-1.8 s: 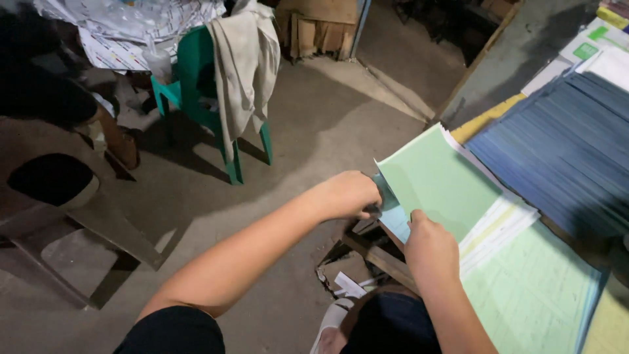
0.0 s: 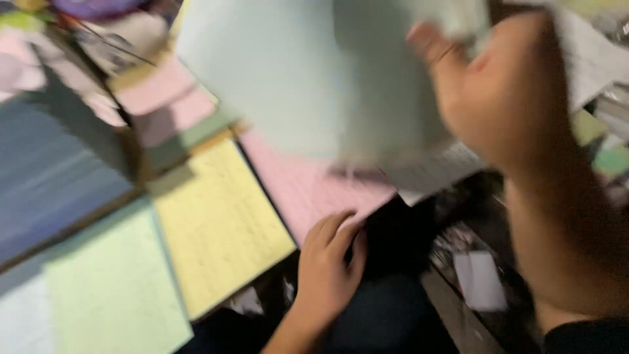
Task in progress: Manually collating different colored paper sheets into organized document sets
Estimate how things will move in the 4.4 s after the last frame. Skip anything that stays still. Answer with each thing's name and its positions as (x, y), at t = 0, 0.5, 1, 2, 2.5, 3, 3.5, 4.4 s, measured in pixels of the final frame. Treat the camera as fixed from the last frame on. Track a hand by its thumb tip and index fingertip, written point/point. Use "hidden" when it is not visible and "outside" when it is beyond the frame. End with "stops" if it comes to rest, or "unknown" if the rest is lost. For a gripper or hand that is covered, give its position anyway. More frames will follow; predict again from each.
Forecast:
collated paper bundle with green cover: hidden (405, 119) (406, 110) (398, 119) (395, 115) (398, 108) (299, 155) (267, 140)
left hand: (357, 231)/(361, 220) (433, 193)/(421, 155) (424, 185)/(410, 190) (416, 173)/(416, 174) (405, 172)/(408, 170) (327, 223)/(321, 220) (319, 226)/(314, 224) (240, 267)/(215, 271)

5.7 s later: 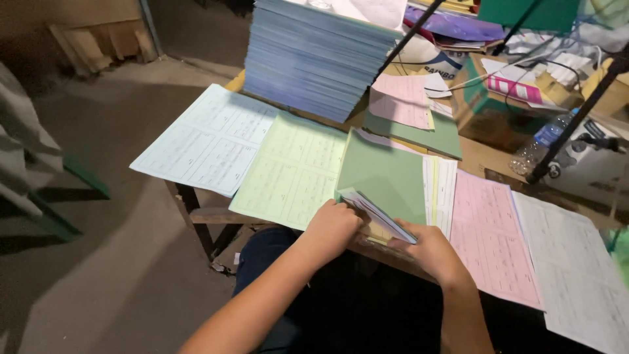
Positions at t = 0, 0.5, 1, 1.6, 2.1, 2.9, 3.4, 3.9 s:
collated paper bundle with green cover: (391, 185) (393, 191) (393, 164) (301, 168) (303, 162) (223, 131) (234, 107) outside
left hand: (359, 236)/(354, 230) (360, 221)/(353, 226) (284, 221)/(273, 203) (255, 209)/(250, 211) (225, 174)/(219, 169) (160, 171)/(156, 170) (192, 131)/(193, 117) (502, 261)/(513, 253)
right hand: (389, 245)/(393, 222) (386, 246)/(387, 227) (407, 185)/(409, 180) (298, 217)/(298, 207) (328, 181)/(326, 175) (212, 175)/(209, 172) (254, 128)/(254, 128) outside

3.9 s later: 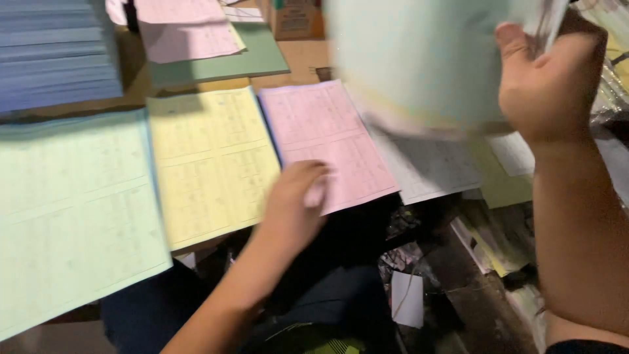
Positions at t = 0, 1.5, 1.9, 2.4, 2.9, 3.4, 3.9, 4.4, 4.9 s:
collated paper bundle with green cover: (432, 59) (417, 128) (417, 128) (418, 127) (418, 126) (419, 131) (329, 102) (325, 134) (180, 129)
left hand: (327, 189)/(332, 175) (411, 189)/(411, 183) (405, 191)/(411, 183) (414, 199)/(414, 183) (409, 189)/(414, 178) (421, 182)/(422, 171) (323, 208)/(315, 202) (322, 188)/(321, 194) (183, 233)/(180, 233)
right hand: (498, 28)/(516, 41) (446, 187)/(436, 172) (444, 191)/(437, 172) (445, 192)/(437, 171) (447, 187)/(438, 173) (444, 189)/(436, 171) (382, 161)/(361, 150) (377, 189)/(362, 166) (244, 178)/(229, 172)

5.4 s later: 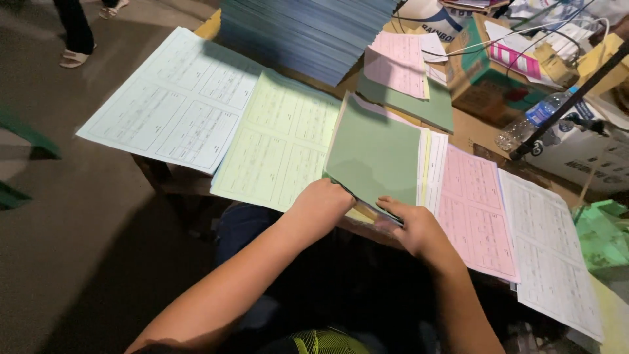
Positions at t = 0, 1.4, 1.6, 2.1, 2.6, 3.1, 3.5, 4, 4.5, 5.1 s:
collated paper bundle with green cover: (381, 157) (380, 158) (382, 157) (383, 156) (386, 155) (390, 153) (392, 155) (399, 159) stops
left hand: (339, 204)/(338, 210) (337, 207)/(336, 212) (336, 207)/(339, 209) (340, 205)/(343, 208) (350, 201)/(347, 200) (352, 187)/(343, 180) (347, 198)/(338, 179) (351, 194)/(334, 175) (357, 193)/(332, 178) (356, 190)/(332, 177)
right hand: (380, 223)/(376, 203) (383, 228)/(370, 206) (389, 218)/(378, 202) (385, 220)/(378, 200) (396, 225)/(380, 199) (405, 229)/(384, 198) (403, 229)/(384, 200) (395, 223)/(388, 200) (396, 213)/(386, 197) (378, 224)/(381, 214)

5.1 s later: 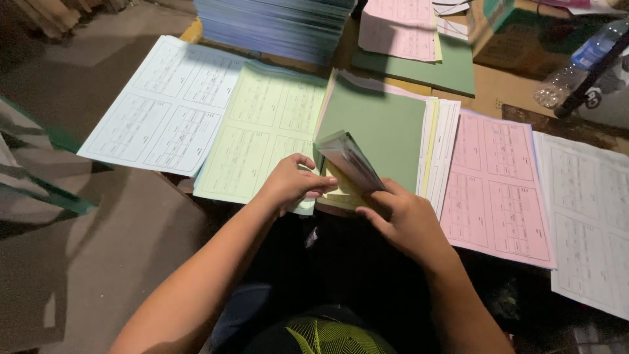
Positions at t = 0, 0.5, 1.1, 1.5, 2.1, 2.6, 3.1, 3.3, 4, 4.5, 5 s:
collated paper bundle with green cover: (381, 140) (379, 142) (375, 142) (378, 144) (380, 145) (382, 143) (383, 144) (380, 143) (376, 146) (367, 146) (292, 69)
left hand: (336, 181)/(317, 168) (346, 205)/(341, 204) (354, 197)/(350, 199) (356, 199)/(353, 199) (336, 188)/(332, 186) (332, 190)/(326, 183) (343, 195)/(328, 187) (342, 200)/(325, 191) (353, 188)/(354, 162) (335, 187)/(328, 135) (238, 211)/(232, 185)
right hand: (364, 214)/(369, 204) (367, 204)/(365, 200) (355, 207)/(360, 205) (358, 203)/(361, 202) (358, 207)/(360, 202) (357, 209)/(360, 204) (361, 207)/(363, 202) (362, 210)/(365, 203) (368, 209)/(382, 204) (371, 215)/(369, 193) (323, 134)/(315, 128)

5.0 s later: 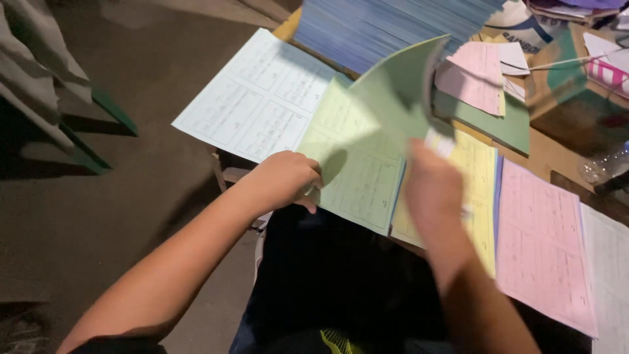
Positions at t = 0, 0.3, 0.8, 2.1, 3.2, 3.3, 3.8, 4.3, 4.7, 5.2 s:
collated paper bundle with green cover: (408, 98) (363, 141) (356, 143) (268, 86) (565, 135) outside outside outside outside outside
left hand: (315, 217)/(312, 190) (304, 203)/(297, 196) (293, 196)/(303, 195) (193, 143)/(193, 128) (532, 298)/(549, 293) (583, 335)/(585, 330) outside/(597, 353) outside/(601, 352) outside/(600, 350) outside
right hand: (421, 164)/(413, 157) (359, 195)/(355, 186) (351, 195)/(352, 187) (260, 133)/(254, 125) outside outside outside outside outside outside

